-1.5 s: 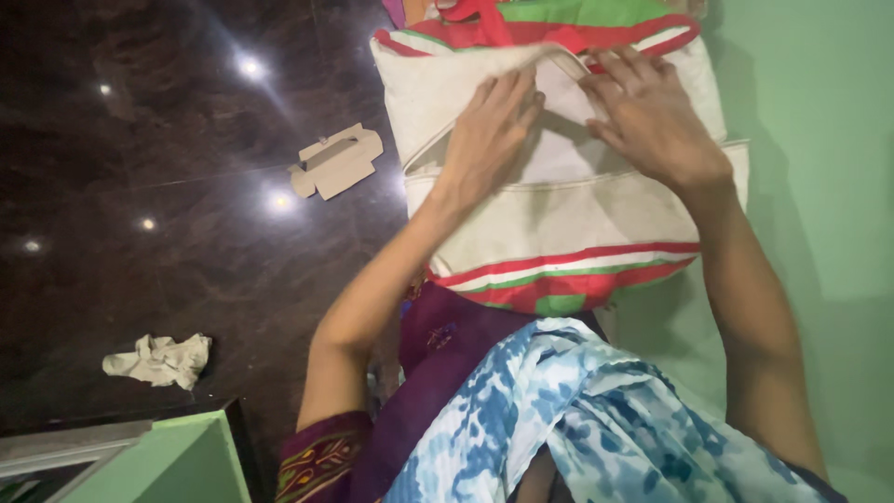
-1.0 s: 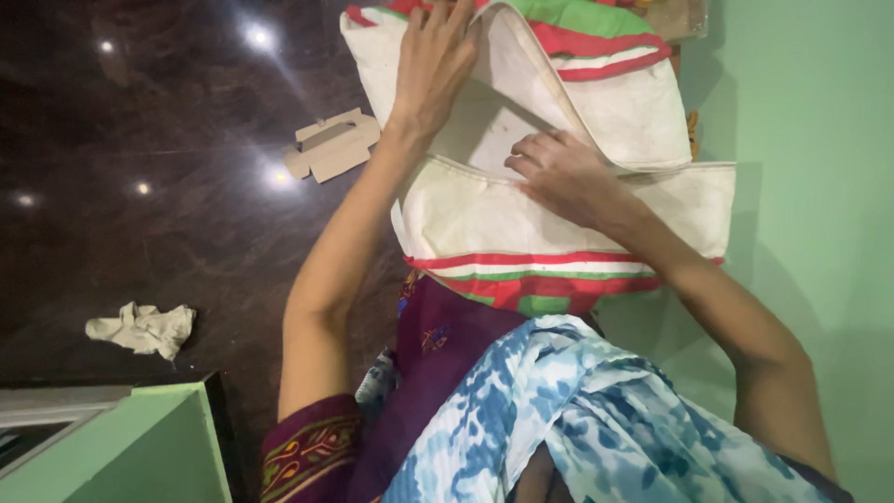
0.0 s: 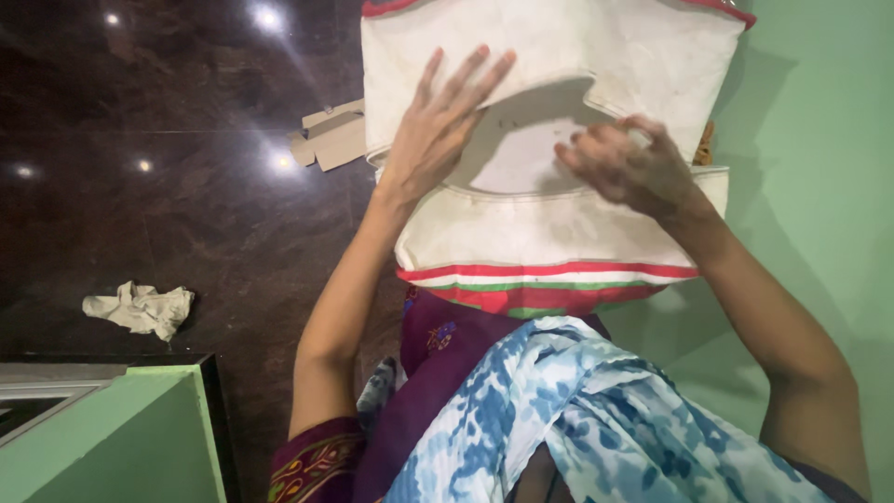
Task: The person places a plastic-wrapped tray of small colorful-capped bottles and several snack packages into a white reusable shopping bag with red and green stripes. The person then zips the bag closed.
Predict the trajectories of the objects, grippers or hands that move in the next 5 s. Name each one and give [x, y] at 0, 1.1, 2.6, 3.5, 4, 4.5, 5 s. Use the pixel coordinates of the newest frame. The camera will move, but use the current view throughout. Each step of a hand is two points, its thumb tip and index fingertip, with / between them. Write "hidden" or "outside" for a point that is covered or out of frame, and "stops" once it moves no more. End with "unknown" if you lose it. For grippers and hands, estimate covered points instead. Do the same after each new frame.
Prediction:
white shopping bag with red and green stripes: [548, 154] [539, 158] [540, 150] [567, 178] [545, 187] [550, 178] [548, 175]
plastic-wrapped tray of colorful-capped bottles: hidden outside outside [602, 105] [535, 145] [488, 130] [480, 145]
left hand: [467, 118]/[486, 107] [463, 127]/[477, 91] [454, 115]/[466, 103] [452, 94]/[473, 78] [440, 88]/[456, 66] [452, 99]/[461, 77] [418, 138]/[407, 102]
right hand: [583, 152]/[560, 140] [779, 2]/outside [779, 13]/[772, 14] [702, 118]/[697, 123] [608, 165]/[602, 159] [541, 162]/[539, 137] [533, 150]/[532, 136]

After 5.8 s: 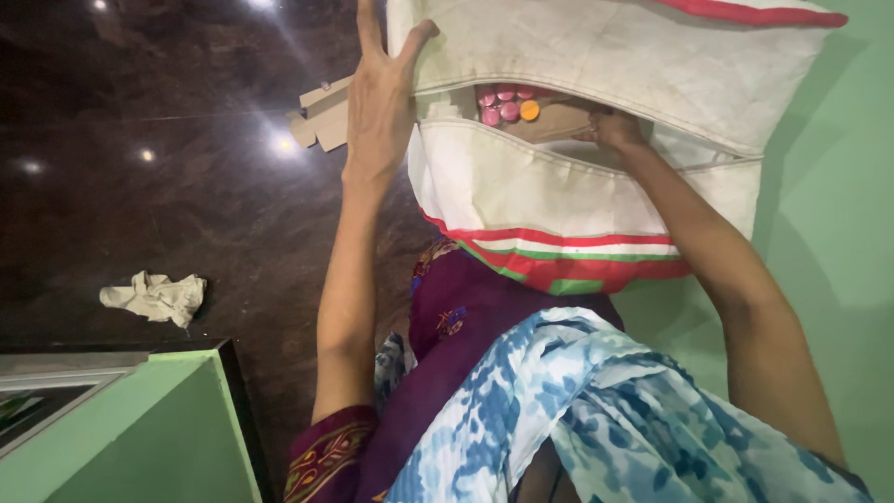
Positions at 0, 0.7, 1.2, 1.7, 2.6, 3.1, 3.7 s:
white shopping bag with red and green stripes: [587, 140] [586, 142] [572, 147] [578, 143] [554, 147] [554, 142] [571, 135]
plastic-wrapped tray of colorful-capped bottles: [534, 109] [499, 113] [492, 103] [479, 99] [485, 114] [486, 102] [500, 98]
left hand: [409, 73]/[432, 25] [435, 82]/[446, 17] [454, 199]/[450, 201] [490, 151]/[499, 127] [418, 170]/[422, 123] [410, 178]/[425, 125] [466, 141]/[481, 100]
right hand: [591, 113]/[596, 89] [548, 146]/[550, 136] [575, 42]/[575, 21] unknown

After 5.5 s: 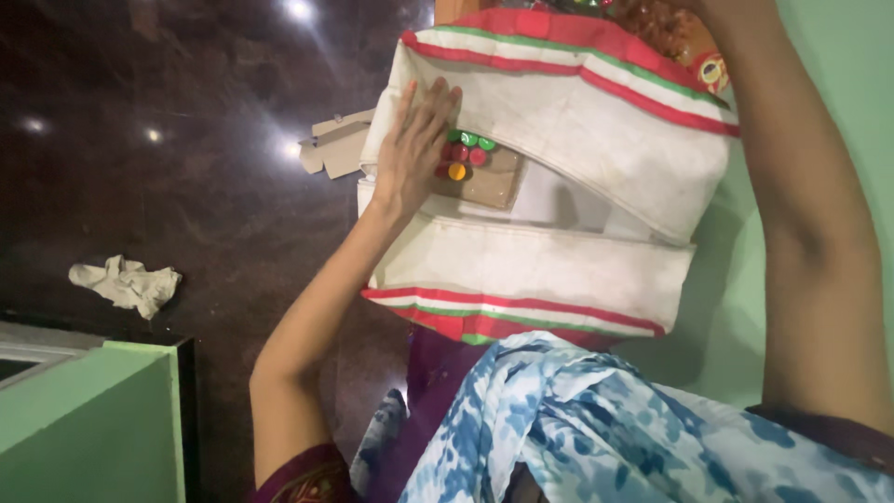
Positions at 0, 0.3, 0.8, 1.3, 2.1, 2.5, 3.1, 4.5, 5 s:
white shopping bag with red and green stripes: [542, 189] [540, 191] [541, 204] [541, 232] [503, 251] [556, 250] [569, 212] [546, 213] [550, 221]
small yellow snack packet: hidden hidden hidden hidden [715, 108] [715, 108] [715, 108] hidden [547, 171]
left hand: [425, 153]/[443, 114] [423, 145]/[451, 99] [427, 150]/[455, 95] [399, 177]/[417, 153] [358, 230]/[359, 194] [411, 226]/[410, 185] [407, 192]/[409, 153] [447, 123]/[484, 87] [459, 123]/[487, 90]

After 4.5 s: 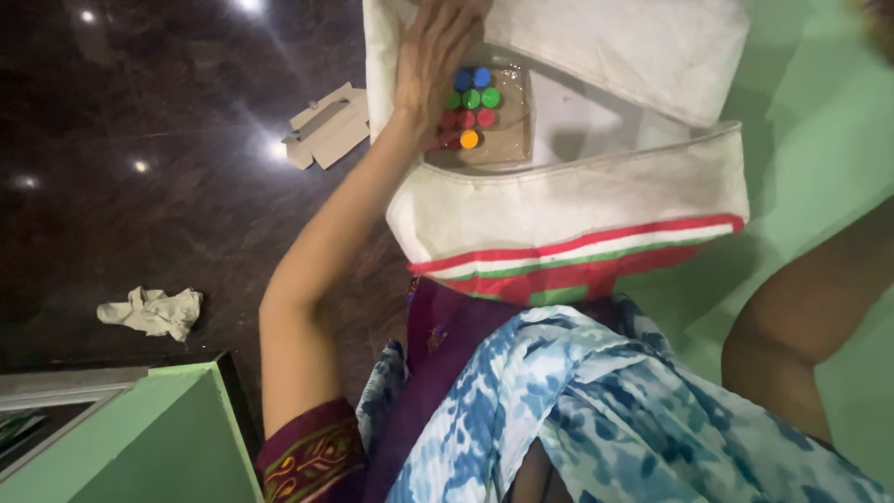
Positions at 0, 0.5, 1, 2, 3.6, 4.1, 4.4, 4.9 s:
white shopping bag with red and green stripes: [562, 147] [569, 152] [563, 156] [555, 149] [552, 146] [541, 144] [547, 182] [547, 182]
small yellow snack packet: hidden [558, 100] [558, 88] [560, 129] stops
green and red Crazy Roll snack pack: hidden hidden hidden hidden outside outside outside [482, 16]
left hand: [442, 61]/[477, 12] [455, 59]/[482, 15] [462, 75]/[491, 25] [434, 122]/[471, 77] [451, 120]/[471, 75] [489, 136]/[508, 91] [503, 95]/[518, 42] [499, 105]/[483, 79]

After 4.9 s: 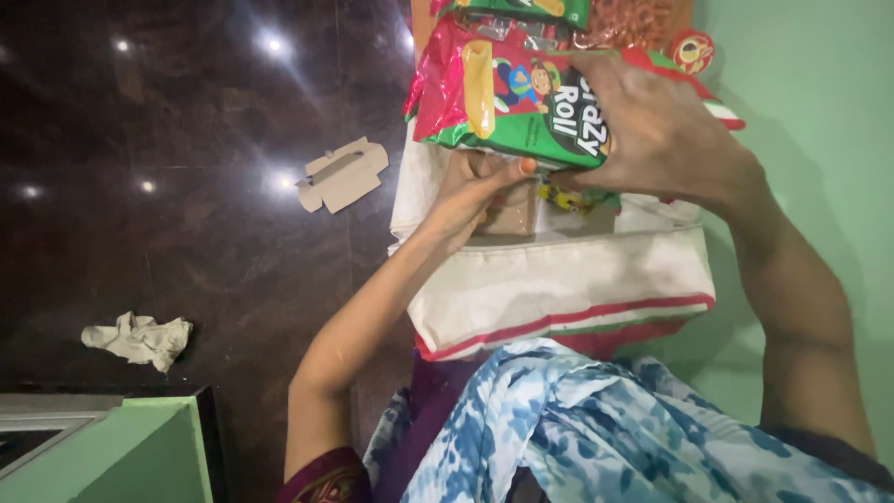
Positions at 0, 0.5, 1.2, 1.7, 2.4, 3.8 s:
green and red Crazy Roll snack pack: [528, 101] [667, 107] [574, 203] [516, 318] [503, 309] [514, 251]
green and red Crazy Roll snack pack: [510, 148] [507, 148] [413, 164] [419, 164] [449, 189] [443, 150]
left hand: [528, 167]/[511, 144] [509, 174]/[500, 153] [418, 194]/[391, 168] [424, 181]/[403, 152] [452, 200]/[442, 176] [446, 179]/[434, 159]
right hand: [552, 178]/[568, 53] [620, 171]/[698, 79] [583, 240]/[571, 175] [524, 343]/[517, 304] [508, 326]/[492, 291] [500, 249]/[489, 236]

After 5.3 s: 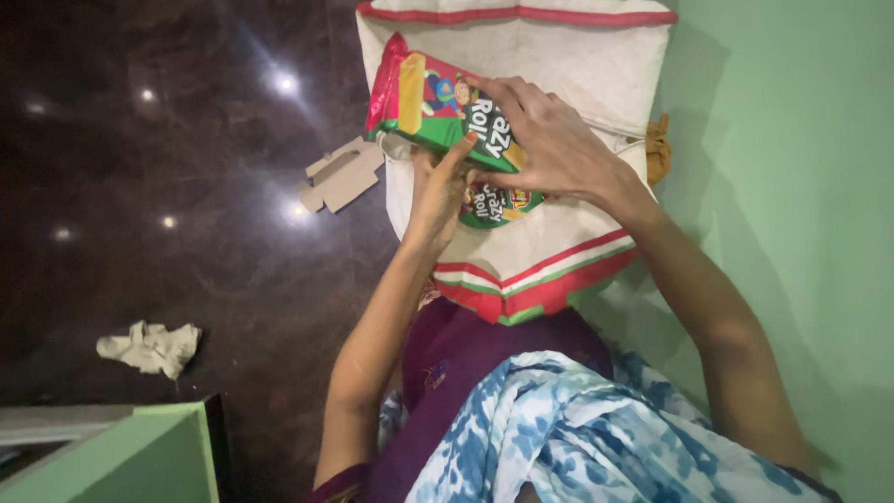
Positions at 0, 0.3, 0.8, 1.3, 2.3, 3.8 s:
white shopping bag with red and green stripes: [524, 168] [527, 168] [531, 161] [527, 172] [533, 162] [546, 158]
green and red Crazy Roll snack pack: [461, 119] [527, 122] [491, 164] [493, 196] [494, 197] [502, 196]
left hand: [468, 139]/[465, 124] [487, 237]/[464, 195] [471, 274]/[468, 259] [460, 275]/[470, 253] [470, 273]/[473, 248] [482, 257]/[473, 238]
right hand: [483, 181]/[484, 80] [541, 164]/[512, 83] [502, 190]/[468, 139] [515, 234]/[481, 171] [504, 229]/[481, 170] [544, 60]/[549, 32]

